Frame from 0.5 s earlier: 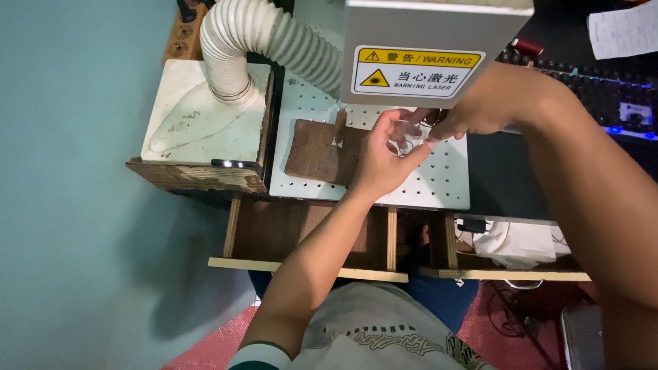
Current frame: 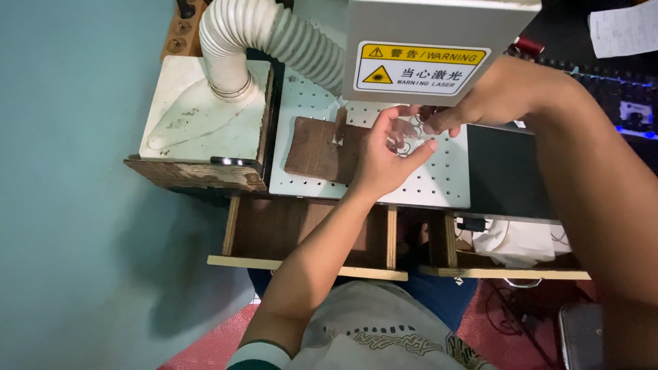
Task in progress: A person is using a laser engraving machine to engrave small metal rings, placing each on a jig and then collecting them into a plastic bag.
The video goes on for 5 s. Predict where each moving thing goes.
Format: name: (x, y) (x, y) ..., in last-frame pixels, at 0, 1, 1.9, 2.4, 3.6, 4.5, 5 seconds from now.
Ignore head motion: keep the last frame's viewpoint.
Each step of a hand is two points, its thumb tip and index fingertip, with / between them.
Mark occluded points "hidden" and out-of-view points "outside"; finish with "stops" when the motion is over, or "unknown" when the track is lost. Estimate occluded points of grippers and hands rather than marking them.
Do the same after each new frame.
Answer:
small clear plastic bag: (406, 137) (403, 138) (403, 141) (404, 144) (405, 151) (363, 163) (363, 168)
left hand: (433, 145)/(414, 116) (430, 144)/(413, 115) (435, 148)/(423, 123) (437, 152)/(418, 139) (434, 154)/(420, 138) (384, 155)/(370, 135) (380, 155)/(368, 137)
right hand: (433, 129)/(407, 99) (402, 124)/(391, 104) (413, 133)/(405, 127) (417, 143)/(401, 120) (427, 135)/(416, 134) (414, 136)/(411, 127) (422, 134)/(428, 131)

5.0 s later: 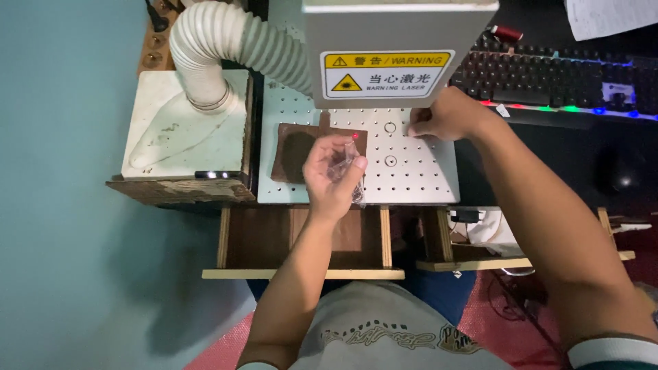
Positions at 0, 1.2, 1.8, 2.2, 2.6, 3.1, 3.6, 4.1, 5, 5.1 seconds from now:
small clear plastic bag: (349, 172) (343, 171) (377, 171) (391, 174) (395, 169) (389, 172) (394, 165) (398, 158) (505, 94) (496, 90)
small white paper slip: (502, 110) (502, 110) (502, 110) (502, 110) (502, 110) (500, 109) (404, 156) (445, 137) (498, 114) hidden
left hand: (365, 157)/(351, 140) (359, 159)/(346, 144) (401, 175)/(387, 147) (415, 176)/(401, 149) (420, 180)/(407, 142) (411, 175)/(399, 146) (420, 169)/(404, 136) (418, 172)/(399, 126) (348, 209)/(342, 202) (343, 217)/(338, 209)
right hand: (407, 131)/(413, 127) (390, 169)/(382, 157) (393, 181)/(391, 168) (411, 172)/(401, 168) (414, 178)/(393, 166) (499, 115)/(504, 109) (428, 147)/(418, 157) (415, 164)/(414, 156) (543, 70)/(544, 64) (545, 69)/(556, 44)

